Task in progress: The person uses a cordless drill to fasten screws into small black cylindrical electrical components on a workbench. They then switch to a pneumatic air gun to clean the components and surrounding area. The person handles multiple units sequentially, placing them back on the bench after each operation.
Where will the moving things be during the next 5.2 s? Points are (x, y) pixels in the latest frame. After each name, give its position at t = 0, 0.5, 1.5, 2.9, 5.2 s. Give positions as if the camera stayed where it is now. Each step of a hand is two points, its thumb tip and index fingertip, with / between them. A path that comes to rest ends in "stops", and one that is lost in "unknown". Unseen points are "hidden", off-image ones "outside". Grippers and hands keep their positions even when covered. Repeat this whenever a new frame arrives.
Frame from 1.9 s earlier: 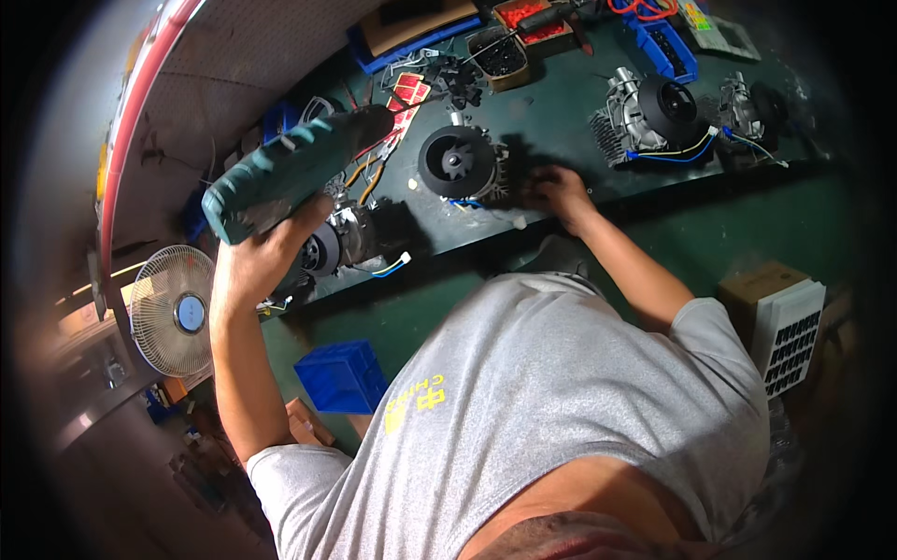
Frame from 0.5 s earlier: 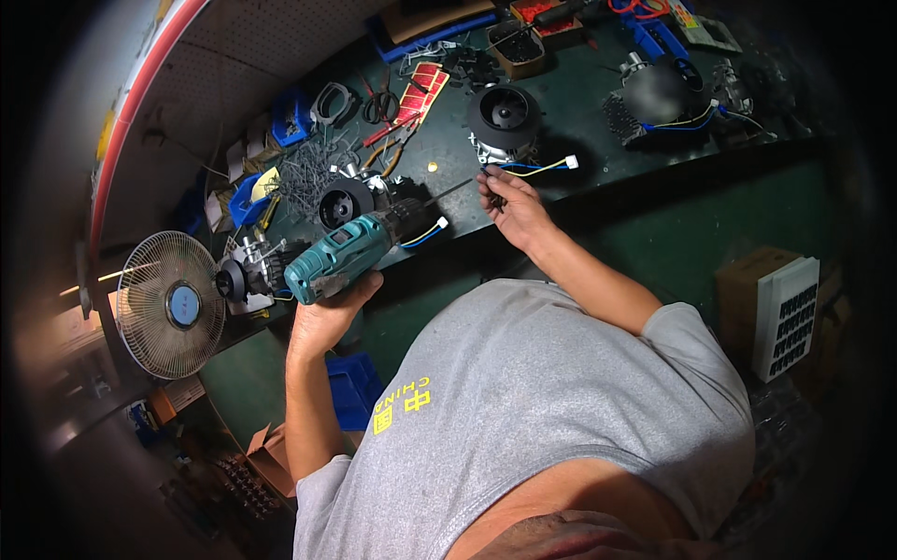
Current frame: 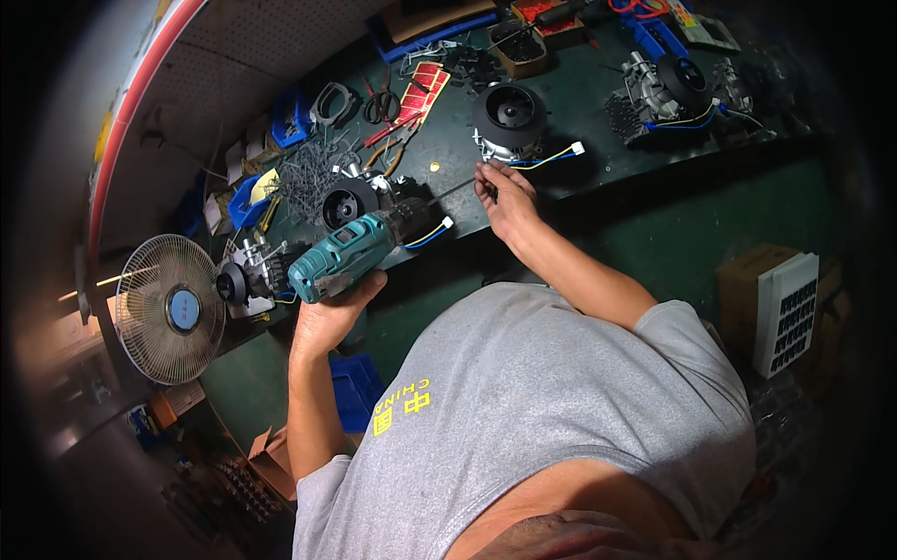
teal cordless drill: (353, 252) (351, 226) (376, 183) (436, 119) (463, 152)
left hand: (383, 279)/(371, 251) (380, 255)/(370, 226) (394, 216)/(396, 187) (430, 158)/(429, 132) (464, 183)/(448, 167)
right hand: (485, 167)/(491, 163) (484, 169)/(487, 174) (538, 165)/(543, 151) (551, 160)/(548, 151) (537, 157)/(541, 149)

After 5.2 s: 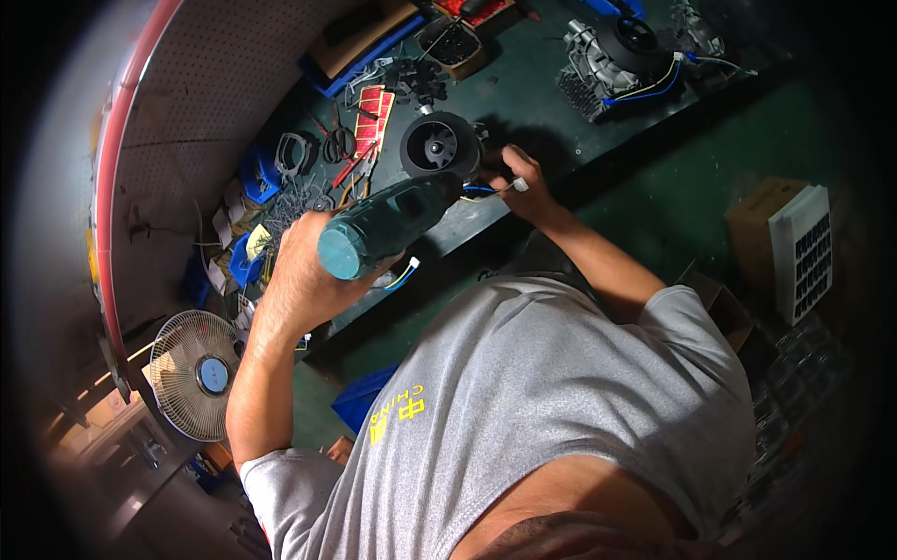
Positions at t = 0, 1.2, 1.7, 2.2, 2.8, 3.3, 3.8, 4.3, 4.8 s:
teal cordless drill: (385, 224) (426, 167) (324, 174) (268, 257) (312, 313) (339, 319) (338, 321) (343, 291) (314, 240)
black cylindrical blower unit with metal base and wires: (442, 151) (452, 137) (453, 147) (469, 142) (448, 149) stops
left hand: (392, 257)/(376, 243) (409, 205)/(394, 176) (363, 215)/(351, 189) (311, 276)/(292, 250) (345, 330)/(330, 311) (368, 338)/(360, 321) (367, 339)/(360, 325) (375, 301)/(358, 278) (339, 266)/(322, 235)
right hand: (490, 170)/(491, 162) (492, 176)/(493, 163) (496, 155)/(495, 141) (530, 140)/(521, 131) (457, 212)/(446, 205) (444, 194)/(439, 196) (439, 190)/(435, 201) (453, 204)/(448, 209) (493, 163)/(503, 135)

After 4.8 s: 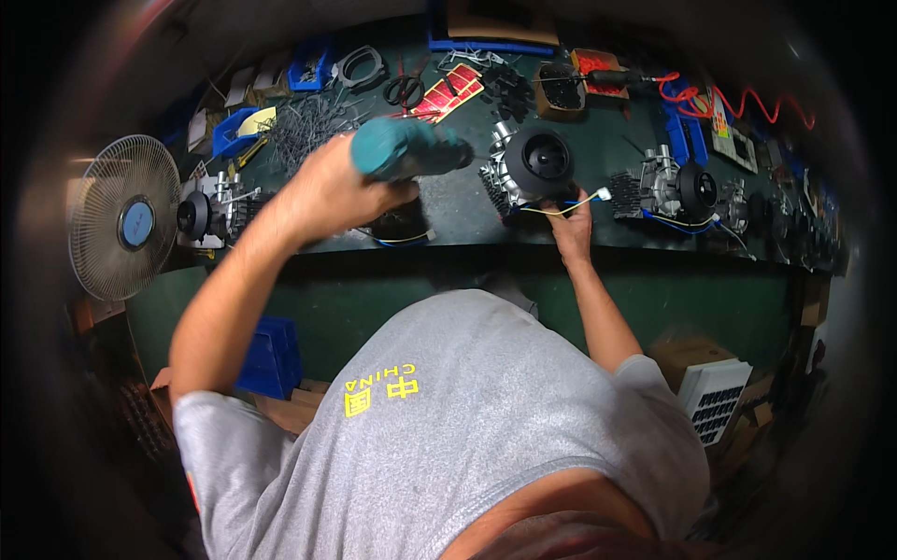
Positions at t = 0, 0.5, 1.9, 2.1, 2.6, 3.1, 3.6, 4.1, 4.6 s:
teal cordless drill: (406, 150) (497, 96) (363, 137) (307, 192) (257, 262) (250, 236) (259, 217) (246, 200) (239, 146)
left hand: (412, 190)/(416, 151) (459, 139)/(467, 114) (398, 185)/(397, 129) (339, 233)/(331, 178) (276, 293)/(276, 269) (271, 269)/(267, 246) (286, 245)/(284, 227) (264, 229)/(266, 211) (246, 186)/(252, 158)
right hand: (543, 200)/(562, 185) (528, 196)/(538, 178) (558, 237)/(555, 225) (540, 251)/(535, 240) (459, 216)/(451, 219) (441, 175)/(438, 167) (436, 172)/(428, 160) (419, 167)/(414, 159) (397, 157)/(388, 151)

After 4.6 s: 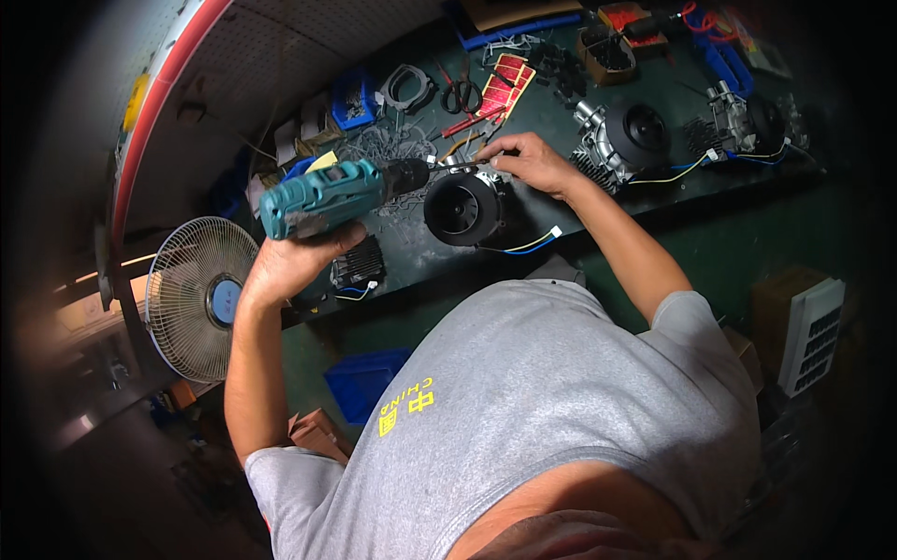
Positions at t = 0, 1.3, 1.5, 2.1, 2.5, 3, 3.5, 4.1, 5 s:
teal cordless drill: (334, 196) (392, 164) (394, 163) (342, 174) (294, 310) (323, 352) (337, 346) (345, 326) (372, 252)
handful of small black screws: hidden hidden hidden hidden (546, 227) (477, 291) (470, 294) hidden hidden
left hand: (358, 235)/(352, 205) (403, 205)/(400, 176) (405, 204)/(404, 175) (375, 217)/(362, 182) (330, 334)/(316, 308) (345, 371)/(341, 350) (357, 367)/(351, 349) (365, 346)/(357, 323) (362, 293)/(366, 259)
right hand: (493, 164)/(480, 160) (485, 197)/(473, 177) (484, 198)/(473, 176) (523, 167)/(511, 153) (537, 208)/(524, 192) (469, 269)/(462, 262) (456, 262)/(450, 267) (451, 246)/(441, 245) (521, 220)/(525, 217)

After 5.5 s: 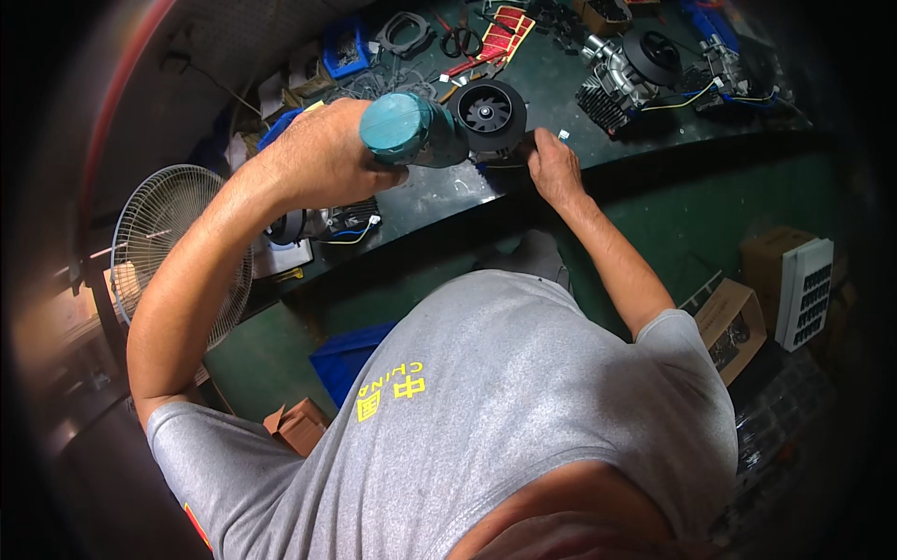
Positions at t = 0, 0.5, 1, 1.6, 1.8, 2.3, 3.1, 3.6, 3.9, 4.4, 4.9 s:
teal cordless drill: (411, 132) (370, 152) (361, 222) (375, 238) (388, 252) (442, 134) (504, 87) (522, 83) (520, 82) (522, 89) (335, 148)
black cylindrical blower unit with metal base and wires: (491, 120) (489, 121) (489, 121) (489, 121) (489, 121) (500, 123) (496, 133) (496, 137) (497, 136) (499, 140) (489, 123)
left hand: (396, 179)/(399, 142) (380, 197)/(392, 156) (383, 258)/(378, 227) (397, 270)/(391, 243) (404, 277)/(402, 255) (437, 178)/(437, 147) (470, 125)/(482, 86) (478, 124)/(497, 84) (476, 121)/(495, 87) (470, 127)/(486, 95) (387, 195)/(372, 130)
right hand: (537, 147)/(540, 143) (553, 150)/(547, 136) (534, 185)/(530, 174) (537, 167)/(536, 160) (534, 167)/(533, 162) (531, 154)/(524, 133) (520, 156)/(524, 133) (494, 152)/(513, 122) (495, 153)/(511, 123) (495, 153)/(509, 128) (579, 139)/(565, 134)

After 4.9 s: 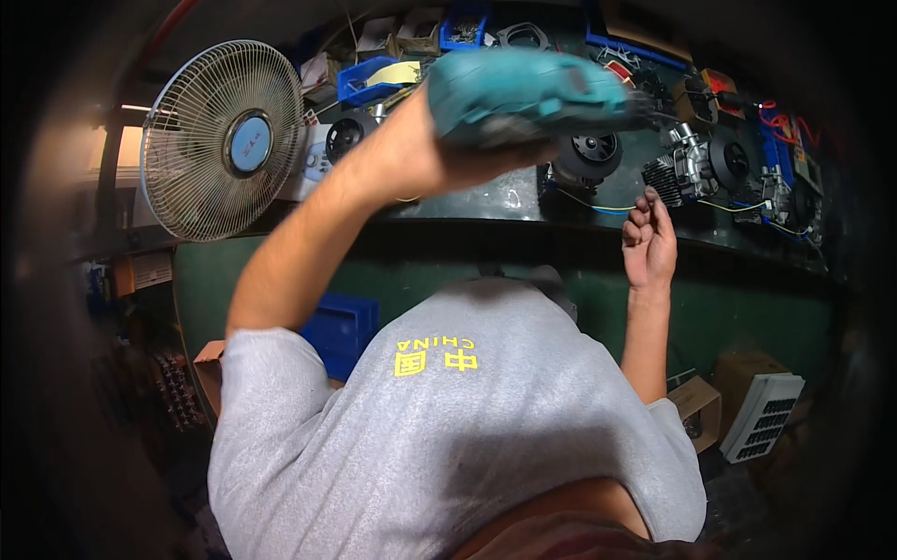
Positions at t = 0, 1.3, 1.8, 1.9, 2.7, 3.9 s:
teal cordless drill: (533, 98) (391, 231) (404, 196) (408, 193) (494, 86) (558, 51)
left hand: (549, 160)/(577, 106) (408, 259)/(408, 235) (424, 222)/(422, 201) (428, 215)/(426, 195) (477, 127)/(493, 88) (522, 82)/(542, 57)
right hand: (651, 203)/(641, 193) (544, 185)/(540, 176) (562, 193)/(567, 190) (571, 199)/(579, 196) (571, 175)/(596, 149) (563, 173)/(600, 144)

